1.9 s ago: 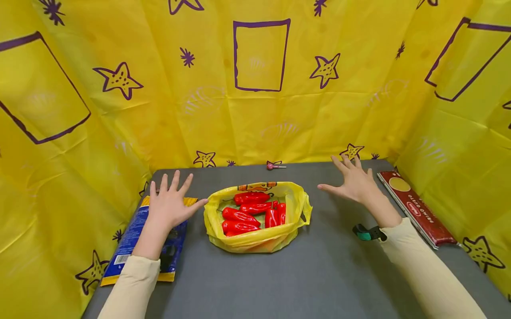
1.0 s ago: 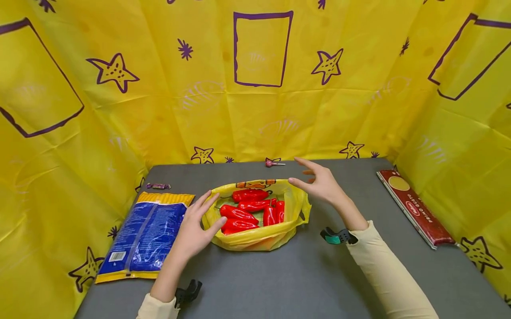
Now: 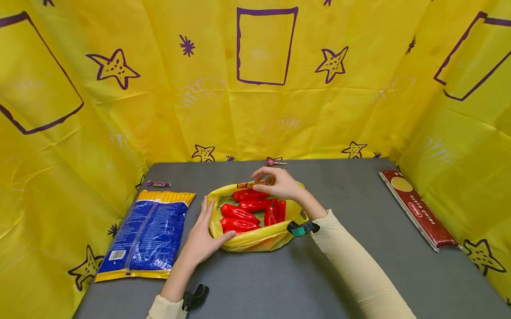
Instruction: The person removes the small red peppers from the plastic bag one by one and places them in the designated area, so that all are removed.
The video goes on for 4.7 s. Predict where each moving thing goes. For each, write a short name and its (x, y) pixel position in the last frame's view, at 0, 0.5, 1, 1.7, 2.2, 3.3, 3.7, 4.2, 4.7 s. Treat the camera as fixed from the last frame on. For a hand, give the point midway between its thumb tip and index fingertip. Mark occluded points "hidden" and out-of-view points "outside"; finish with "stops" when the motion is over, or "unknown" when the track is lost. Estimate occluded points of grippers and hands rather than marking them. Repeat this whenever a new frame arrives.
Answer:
small red pepper: (250, 195) (250, 195) (250, 195) (243, 195) (243, 194) (247, 194) (251, 191) (255, 191) (262, 186)
right hand: (250, 184) (235, 192) (231, 196) (234, 194) (235, 198) (231, 196) (234, 193) (236, 190) (247, 175)

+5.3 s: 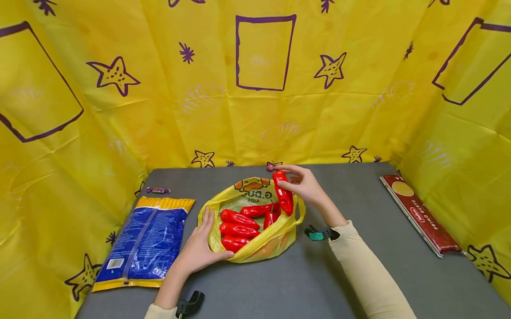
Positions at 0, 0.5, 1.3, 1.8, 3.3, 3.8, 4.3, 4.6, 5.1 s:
small red pepper: (283, 192) (305, 186) (311, 191) (311, 193) stops
right hand: (274, 176) (302, 170) (310, 179) (308, 182) (311, 169) (295, 174) (272, 182) (258, 179) (233, 180)

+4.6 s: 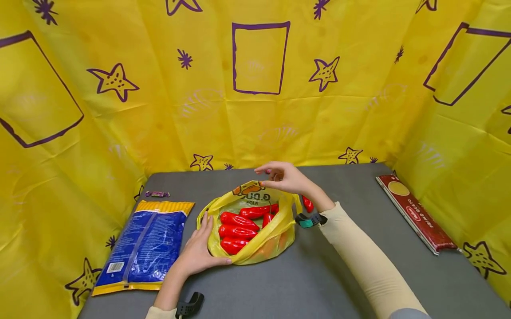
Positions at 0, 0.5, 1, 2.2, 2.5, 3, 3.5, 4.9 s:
small red pepper: (239, 222) (239, 222) (239, 222) (238, 222) (238, 221) (238, 221) (237, 221) (254, 201)
right hand: (256, 180) (232, 181) (223, 197) (222, 221) (221, 220) (219, 221) (220, 221) (239, 195)

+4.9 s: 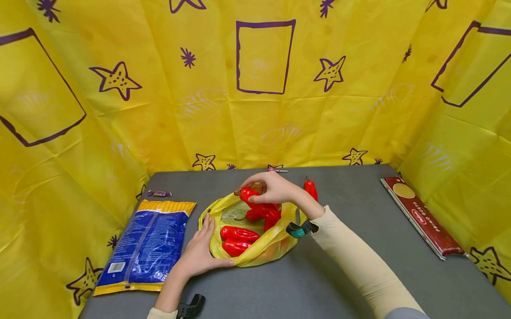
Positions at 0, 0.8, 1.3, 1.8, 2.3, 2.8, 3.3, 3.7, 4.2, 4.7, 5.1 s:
small red pepper: (257, 202) (282, 207) (291, 202) (313, 189) (333, 189) (335, 196) (332, 194) stops
right hand: (242, 196) (271, 194) (281, 189) (310, 175) (331, 176) (332, 184) (332, 183) (333, 183) (335, 180) (329, 164) (307, 171)

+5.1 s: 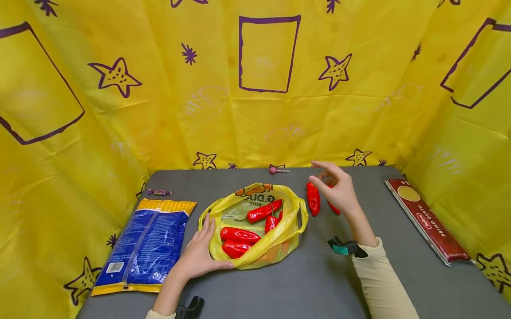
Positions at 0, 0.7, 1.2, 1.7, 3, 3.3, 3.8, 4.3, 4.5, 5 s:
small red pepper: (240, 236) (240, 236) (240, 236) (240, 236) (240, 235) (240, 234) (242, 232) (247, 223) (249, 218) (242, 209)
right hand: (310, 172) (257, 186) (233, 203) (220, 220) (225, 237) (224, 235) (224, 232) (230, 225) (233, 218) (227, 202)

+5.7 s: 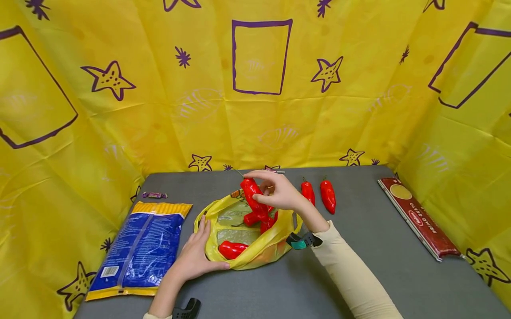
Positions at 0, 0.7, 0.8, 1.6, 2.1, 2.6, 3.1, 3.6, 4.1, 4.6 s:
small red pepper: (255, 198) (301, 202) (301, 203) (349, 197) stops
right hand: (246, 189) (294, 191) (297, 191) (349, 183) (349, 188) (346, 185) (346, 182) (346, 180) (343, 175) (328, 171)

